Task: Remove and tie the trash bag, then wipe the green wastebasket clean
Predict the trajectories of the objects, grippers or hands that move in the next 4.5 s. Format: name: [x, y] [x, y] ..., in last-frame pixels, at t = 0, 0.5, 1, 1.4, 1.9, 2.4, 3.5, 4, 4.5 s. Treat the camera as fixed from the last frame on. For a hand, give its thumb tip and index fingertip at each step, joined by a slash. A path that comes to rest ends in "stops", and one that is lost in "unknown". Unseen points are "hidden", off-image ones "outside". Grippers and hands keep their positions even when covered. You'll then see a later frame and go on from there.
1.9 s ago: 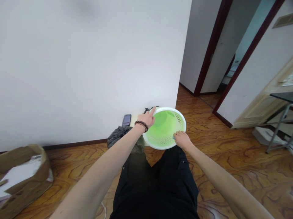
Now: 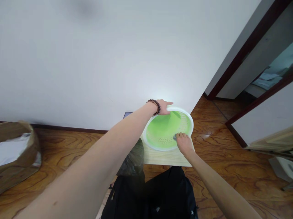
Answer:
small gray wiping cloth: [175, 137] [156, 136] [170, 134] [156, 139] [159, 138] [167, 135] hidden hidden hidden
left hand: [170, 114]/[172, 103] [167, 114]/[168, 110] [168, 115]/[168, 110] [165, 113]/[167, 109] [168, 114]/[168, 109] [169, 113]/[169, 109] [156, 112]/[153, 100] [171, 107]/[174, 100] [177, 108]/[169, 105]
right hand: [180, 138]/[177, 138] [158, 139]/[158, 136] [172, 136]/[171, 136] [158, 141]/[157, 139] [162, 139]/[161, 138] [170, 137]/[168, 137] [178, 135]/[177, 135] [176, 135]/[175, 136] [172, 139]/[171, 140]

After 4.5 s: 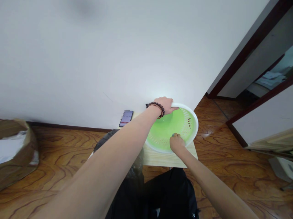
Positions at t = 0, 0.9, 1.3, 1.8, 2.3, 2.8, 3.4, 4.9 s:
small gray wiping cloth: hidden [156, 138] [173, 135] [164, 137] [157, 139] [161, 140] [170, 136] [168, 137]
right hand: [174, 141]/[173, 141] [158, 141]/[156, 139] [176, 137]/[174, 137] [168, 140]/[166, 139] [159, 141]/[157, 138] [164, 141]/[162, 139] [172, 140]/[170, 139] [172, 140]/[168, 137]

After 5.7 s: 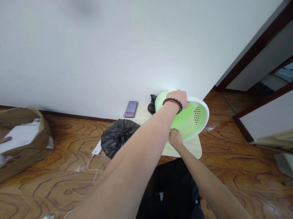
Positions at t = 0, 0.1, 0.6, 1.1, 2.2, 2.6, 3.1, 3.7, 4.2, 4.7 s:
small gray wiping cloth: [170, 133] [166, 131] [173, 130] [178, 129] [172, 130] [170, 130] [178, 129] [181, 127] [170, 131] hidden
left hand: [189, 102]/[183, 98] [187, 101]/[181, 98] [188, 102]/[182, 98] [188, 102]/[181, 97] [185, 101]/[185, 99] [182, 102]/[185, 99] [189, 103]/[189, 99] [183, 103]/[184, 99] [183, 103]/[184, 99] [187, 105]/[187, 100]
right hand: [172, 133]/[169, 130] [169, 133]/[164, 130] [177, 132]/[173, 130] [181, 131]/[178, 131] [187, 128]/[185, 127] [173, 133]/[171, 130] [181, 131]/[179, 131] [183, 128]/[182, 129] [173, 131]/[171, 130] [172, 133]/[170, 132]

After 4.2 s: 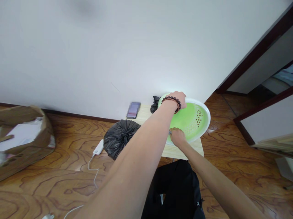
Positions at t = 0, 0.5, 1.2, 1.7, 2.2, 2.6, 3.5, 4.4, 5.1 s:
small gray wiping cloth: [170, 132] hidden hidden [181, 130] [187, 126] [189, 125] [179, 128] [189, 125] [165, 131]
left hand: [183, 105]/[185, 101] [187, 107]/[188, 102] [189, 110]/[189, 105] [187, 110]/[189, 105] [177, 102]/[174, 87] [192, 102]/[199, 92] [195, 109]/[189, 105] [180, 102]/[179, 98] [179, 107]/[183, 101]

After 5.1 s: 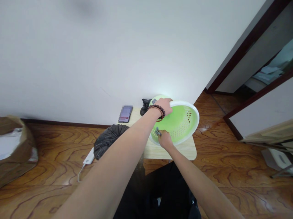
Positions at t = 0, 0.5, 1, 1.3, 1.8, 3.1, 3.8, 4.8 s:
small gray wiping cloth: [158, 132] [170, 132] [180, 128] [183, 127] [186, 118] [170, 129] [169, 131] [161, 133]
left hand: [170, 108]/[173, 102] [164, 105]/[177, 94] [177, 106]/[191, 96] [185, 107]/[187, 102] [188, 109]/[188, 105] [186, 107]/[185, 103] stops
right hand: [161, 135]/[159, 133] [177, 136]/[173, 135] [183, 130]/[182, 130] [186, 128]/[186, 129] [189, 122]/[188, 122] [173, 134]/[169, 131] [173, 135]/[169, 132] [165, 139]/[160, 134]

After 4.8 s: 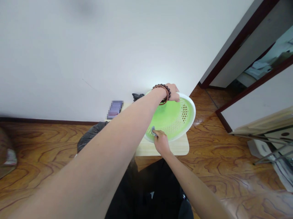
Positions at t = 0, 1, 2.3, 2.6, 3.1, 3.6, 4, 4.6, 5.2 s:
small gray wiping cloth: [154, 131] [171, 117] [152, 128] [170, 121] [163, 122] [148, 129] [169, 122] [170, 119] [166, 122]
right hand: [159, 136]/[153, 131] [175, 123]/[170, 120] [157, 130]/[151, 127] [173, 125]/[169, 123] [168, 127]/[162, 122] [155, 135]/[149, 129] [173, 126]/[168, 123] [172, 124]/[169, 122] [170, 127]/[166, 122]

